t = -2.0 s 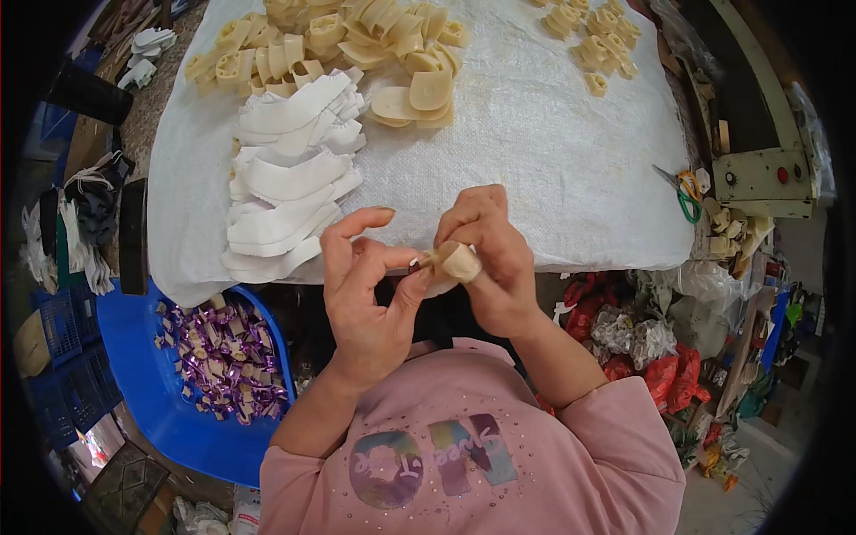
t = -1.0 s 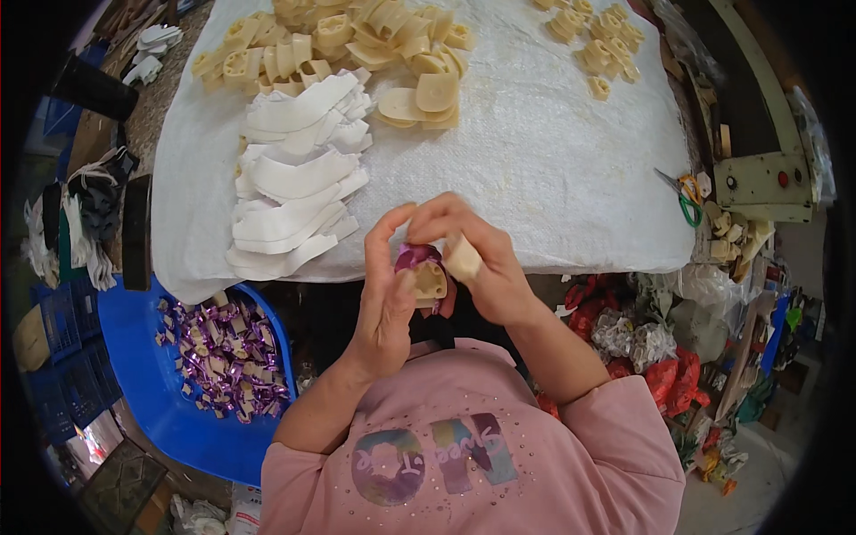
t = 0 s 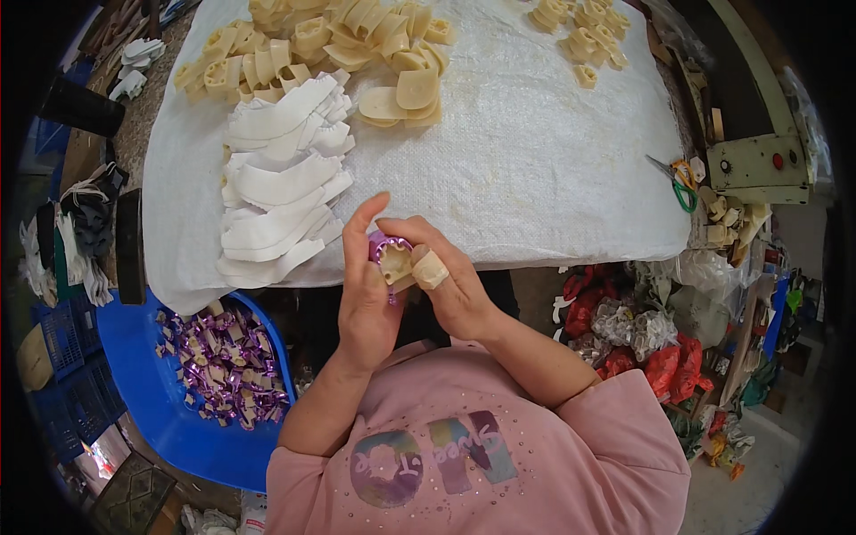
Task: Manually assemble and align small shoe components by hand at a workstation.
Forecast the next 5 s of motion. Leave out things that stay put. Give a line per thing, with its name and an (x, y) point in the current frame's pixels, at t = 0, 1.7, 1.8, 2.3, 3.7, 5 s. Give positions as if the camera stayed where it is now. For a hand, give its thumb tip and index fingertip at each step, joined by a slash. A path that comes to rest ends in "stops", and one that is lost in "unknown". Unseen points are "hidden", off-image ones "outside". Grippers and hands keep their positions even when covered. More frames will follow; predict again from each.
curved white-backed purple strip: hidden hidden hidden hidden (290, 179) (342, 210)
left hand: (377, 254)/(385, 203) (433, 256)/(389, 239) (429, 250)/(390, 239) (407, 262)/(411, 250) (307, 253)/(313, 226) (324, 211)/(366, 187)
right hand: (407, 260)/(381, 229) (435, 233)/(404, 229) (425, 235)/(400, 224) (414, 252)/(398, 230) (351, 176)/(328, 147) (446, 92)/(448, 75)

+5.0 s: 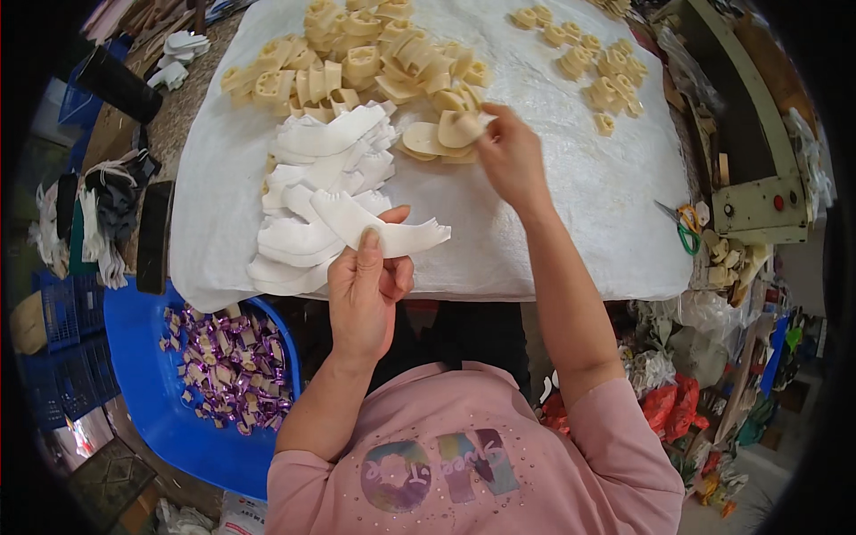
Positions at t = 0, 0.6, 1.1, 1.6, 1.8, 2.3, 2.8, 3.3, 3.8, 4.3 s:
curved white-backed purple strip: (379, 233) (392, 233) (401, 238) (406, 243) (402, 246) (383, 258) (385, 271) (389, 281) (400, 279) (418, 280)
beige plastic heel block: hidden hidden hidden (519, 213) (523, 225) (485, 276) (439, 299) (433, 291) (424, 276) (433, 276)
beige plastic heel block: (460, 128) (496, 153) (508, 151) stops
beige plastic heel block: hidden (495, 185) (503, 192) (466, 189) stops
left hand: (366, 231)/(403, 214) (387, 234)/(420, 223) (394, 238)/(428, 230) (398, 241)/(430, 236) (400, 247)/(423, 232) (378, 259)/(409, 235) (389, 287)/(419, 255) (397, 300)/(415, 267) (389, 289)/(394, 272) (413, 297)/(415, 273)
right hand: (479, 132)/(481, 116) (515, 198)/(500, 175) (515, 212)/(511, 177) (512, 233)/(522, 198) (518, 237)/(526, 203) (482, 284)/(489, 247) (440, 289)/(450, 279) (442, 286)/(446, 275) (451, 298)/(441, 282) (448, 293)/(440, 281)

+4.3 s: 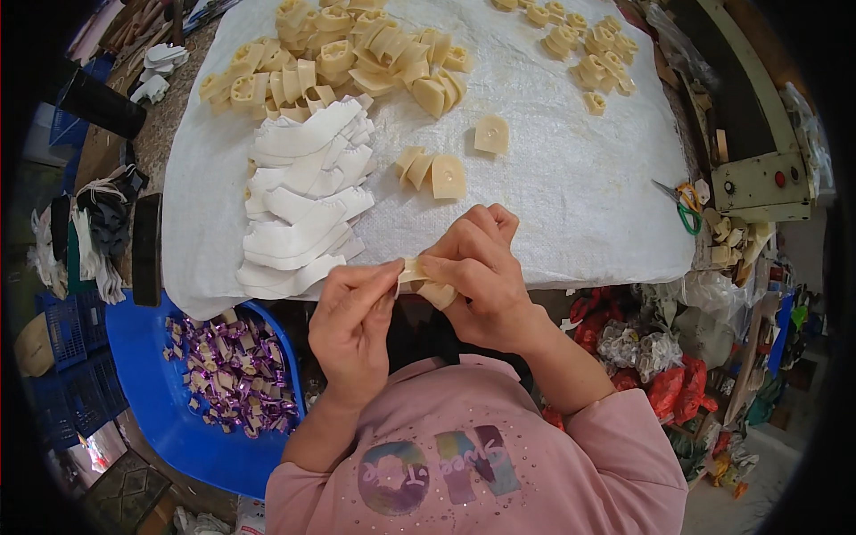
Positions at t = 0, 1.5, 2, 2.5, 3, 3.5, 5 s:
curved white-backed purple strip: (403, 276) (443, 279) (433, 285) (407, 292) (403, 281) (442, 283) (388, 264)
beige plastic heel block: (417, 272) (436, 298) (418, 283) (423, 290) (423, 278) (427, 282) (405, 285)
left hand: (397, 294)/(398, 269) (420, 313)/(421, 315) (398, 298)/(404, 297) (416, 304)/(412, 306) (419, 284)/(411, 269) (423, 290)/(415, 283) (385, 275)/(377, 226)
right hand: (436, 287)/(425, 276) (481, 284)/(452, 274) (439, 283)/(422, 264) (428, 287)/(412, 246) (436, 273)/(435, 259) (446, 287)/(444, 269) (423, 294)/(390, 258)

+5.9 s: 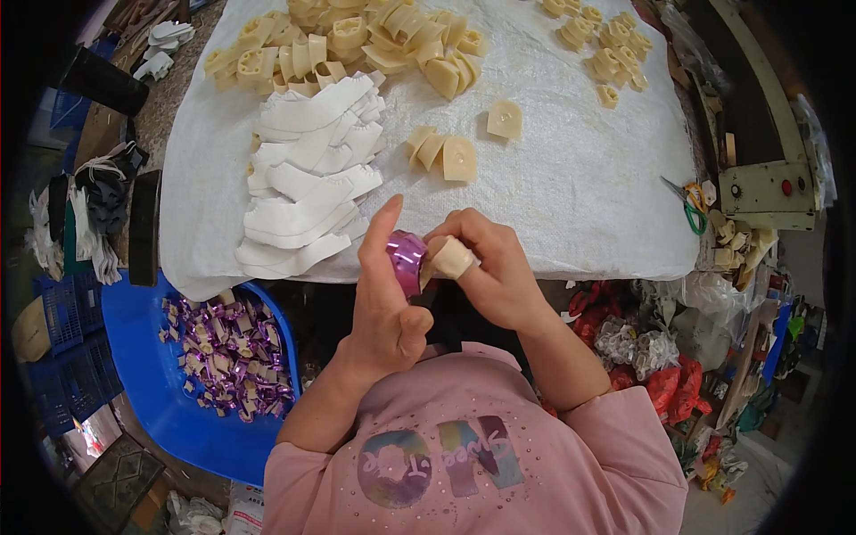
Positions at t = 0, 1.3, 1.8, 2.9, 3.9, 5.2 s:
curved white-backed purple strip: (404, 258) (423, 250) (432, 257) (430, 271) hidden hidden
beige plastic heel block: (415, 263) (431, 270) (441, 277) (415, 269) hidden hidden
curved white-backed purple strip: hidden hidden hidden hidden (296, 182) (453, 145)
left hand: (421, 323)/(391, 210) (419, 289)/(413, 242) (443, 290)/(420, 255) (432, 285)/(416, 260) (181, 352)/(167, 342) (243, 232)/(237, 221)
right hand: (421, 261)/(429, 242) (446, 235)/(439, 248) (457, 247)/(440, 249) (444, 272)/(417, 227) (348, 215)/(313, 193) (495, 106)/(496, 94)

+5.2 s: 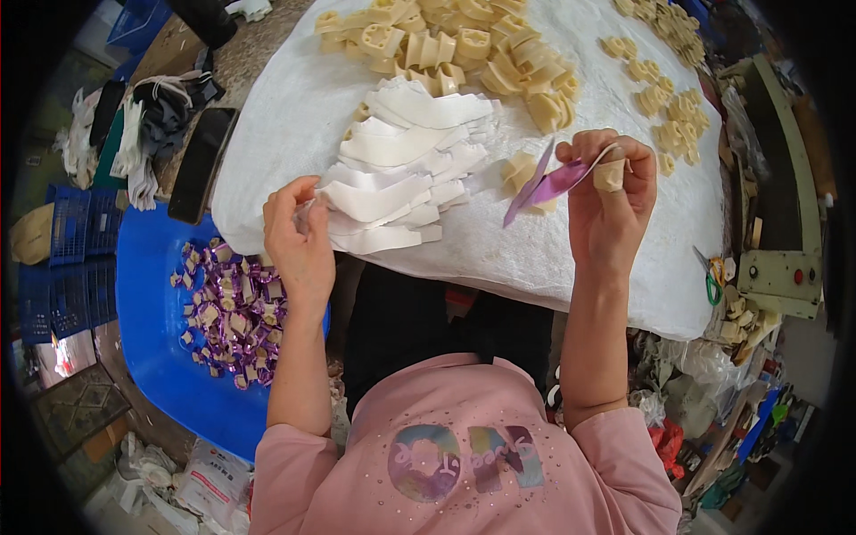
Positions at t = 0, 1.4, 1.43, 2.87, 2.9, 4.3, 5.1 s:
beige plastic heel block: (543, 198) (543, 198) (543, 198) (543, 198) (543, 198) (525, 276) (509, 279)
curved white-backed purple strip: (562, 179) (469, 235) (462, 234) (468, 237) (471, 234) (481, 242) (477, 255)
curved white-backed purple strip: (530, 183) (384, 212) stops
left hand: (321, 198)/(315, 185) (446, 212)/(464, 185) (455, 212)/(473, 186) (467, 241)/(483, 236) (468, 239)/(486, 233) (481, 254)/(510, 233) (477, 270)/(499, 242)
right hand: (609, 160)/(610, 149) (487, 264)/(491, 253) (483, 271)/(484, 260) (557, 230)/(558, 200) (556, 224)/(555, 193) (527, 274)/(559, 263) (518, 278)/(533, 270)

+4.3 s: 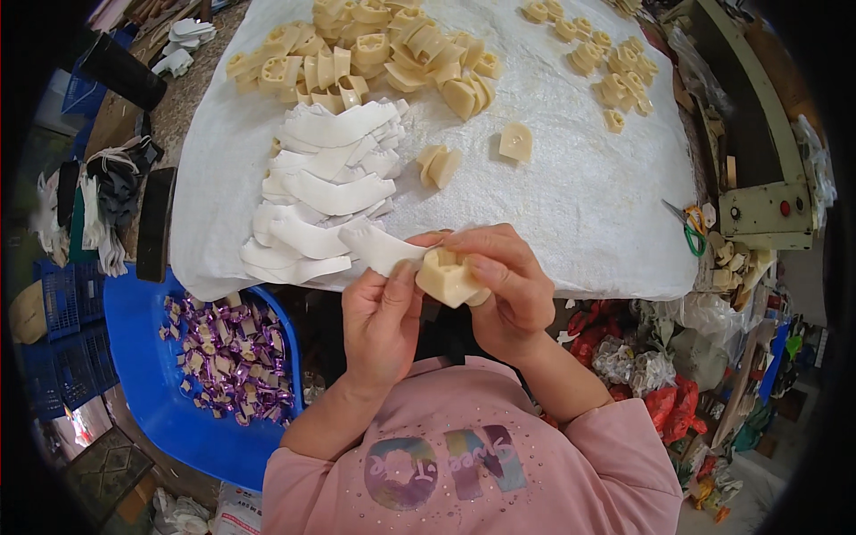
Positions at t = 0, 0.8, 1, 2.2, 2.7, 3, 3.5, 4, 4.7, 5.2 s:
beige plastic heel block: (448, 277) (439, 281) (437, 275) (449, 297) (424, 283) (407, 271) (449, 301) (450, 290) (440, 290) (438, 280)
curved white-backed purple strip: (391, 253) (394, 265) (401, 262) (433, 300) (411, 286) (422, 241) (465, 285) (468, 294) (431, 277) (418, 280)
left hand: (398, 264)/(430, 234) (397, 280)/(423, 245) (390, 276)/(407, 245) (438, 296)/(430, 284) (425, 302)/(422, 297) (395, 290)/(397, 288) (432, 311)/(435, 309) (433, 302)/(434, 305) (443, 295)/(428, 286) (436, 281)/(428, 274)
right hand: (452, 274)/(469, 259) (447, 279)/(451, 271) (452, 281)/(454, 273) (460, 310)/(454, 303) (437, 315)/(434, 290) (464, 303)/(467, 275) (496, 290)/(472, 280) (474, 285)/(458, 277) (464, 258)/(450, 232) (449, 280)/(452, 264)

